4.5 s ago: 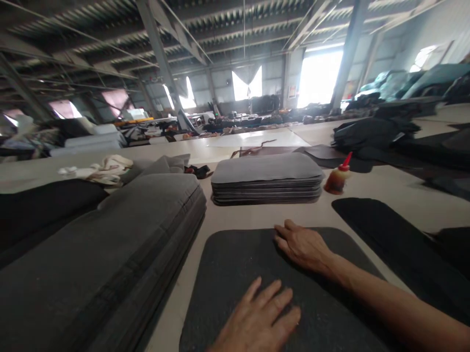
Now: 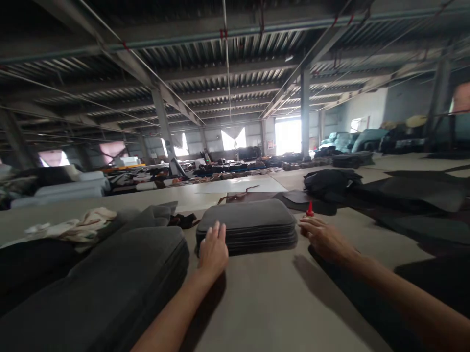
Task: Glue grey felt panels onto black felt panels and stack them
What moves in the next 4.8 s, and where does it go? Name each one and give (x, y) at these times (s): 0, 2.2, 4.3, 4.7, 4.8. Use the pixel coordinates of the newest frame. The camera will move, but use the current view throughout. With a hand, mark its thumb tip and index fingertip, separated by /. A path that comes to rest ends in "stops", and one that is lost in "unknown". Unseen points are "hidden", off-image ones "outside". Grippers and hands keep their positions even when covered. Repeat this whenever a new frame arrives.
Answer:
black rounded felt panel: hidden (293, 324) (274, 326) stops
glue bottle with red nozzle: (309, 217) (309, 217) (312, 223) (305, 246) (300, 260)
left hand: (223, 246)/(224, 228) (220, 331)/(216, 312) unknown
right hand: (312, 234)/(296, 226) (318, 344)/(301, 307) (306, 220)/(310, 222) unknown

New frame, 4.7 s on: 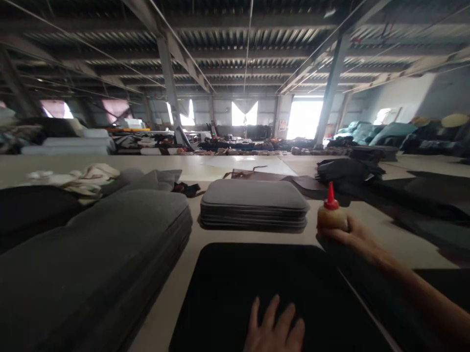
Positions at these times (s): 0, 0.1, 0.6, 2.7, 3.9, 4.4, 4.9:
glue bottle with red nozzle: (320, 231) (316, 247) (260, 296) (204, 298) (295, 232) (354, 241) (391, 269)

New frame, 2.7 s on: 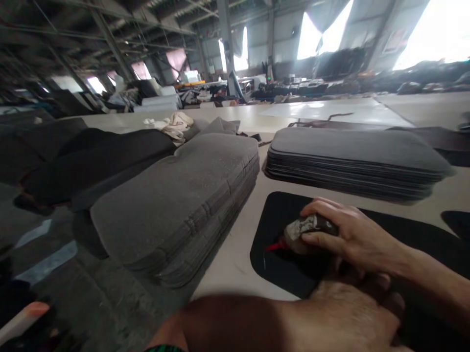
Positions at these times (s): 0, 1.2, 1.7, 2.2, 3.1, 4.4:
glue bottle with red nozzle: (307, 233) (417, 200) outside outside hidden (354, 272)
left hand: outside/(404, 303) outside/(411, 302) outside/(410, 301) outside/(407, 299) (410, 346)/(397, 295) (241, 228)/(251, 216)
right hand: (305, 232)/(303, 222) (410, 194)/(416, 189) outside outside unknown

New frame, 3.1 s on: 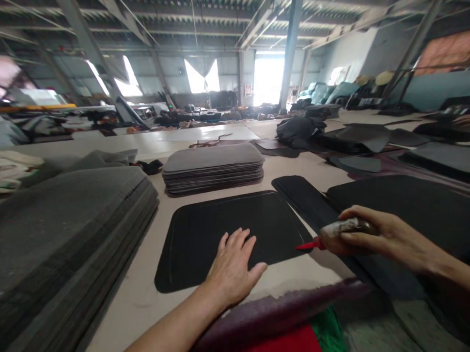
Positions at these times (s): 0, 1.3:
glue bottle with red nozzle: (342, 235) (221, 240)
left hand: (264, 264)/(257, 239) (139, 265)/(152, 245)
right hand: (341, 231)/(340, 225) (221, 240)/(219, 230)

